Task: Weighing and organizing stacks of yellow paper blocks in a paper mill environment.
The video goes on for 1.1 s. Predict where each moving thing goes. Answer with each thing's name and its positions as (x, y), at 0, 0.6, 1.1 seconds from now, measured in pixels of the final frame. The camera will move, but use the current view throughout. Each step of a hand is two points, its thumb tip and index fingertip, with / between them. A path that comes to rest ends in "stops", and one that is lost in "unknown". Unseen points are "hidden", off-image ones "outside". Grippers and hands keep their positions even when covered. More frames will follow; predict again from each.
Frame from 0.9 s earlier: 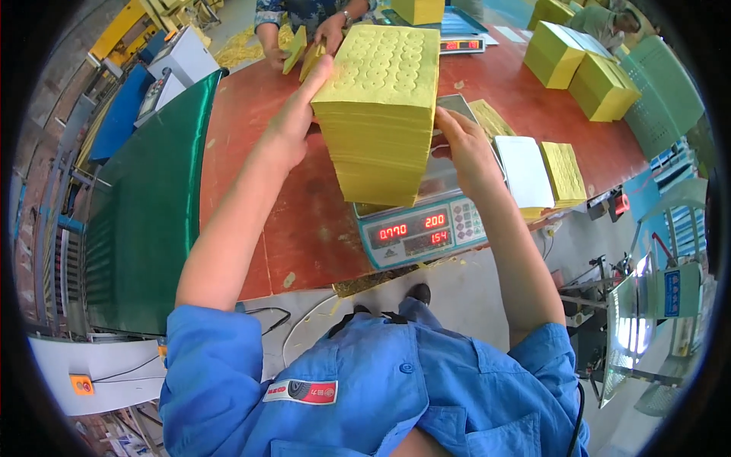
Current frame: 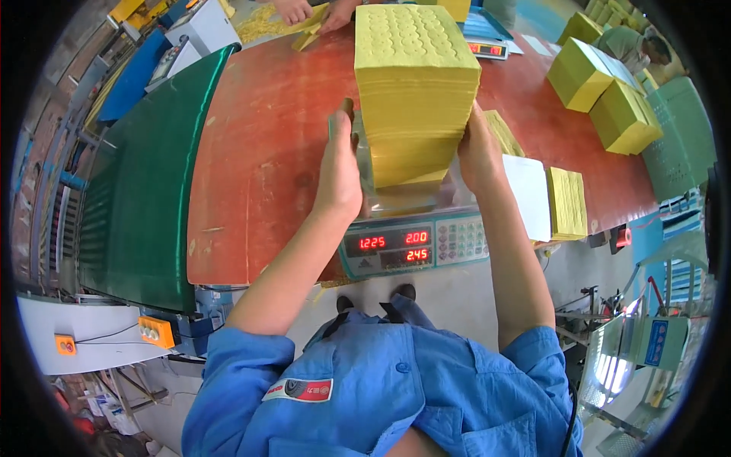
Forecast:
left hand: (337, 113)/(361, 101) (302, 228)/(324, 189) (305, 235)/(337, 196)
right hand: (471, 101)/(452, 91) (509, 232)/(500, 193) (506, 257)/(496, 217)

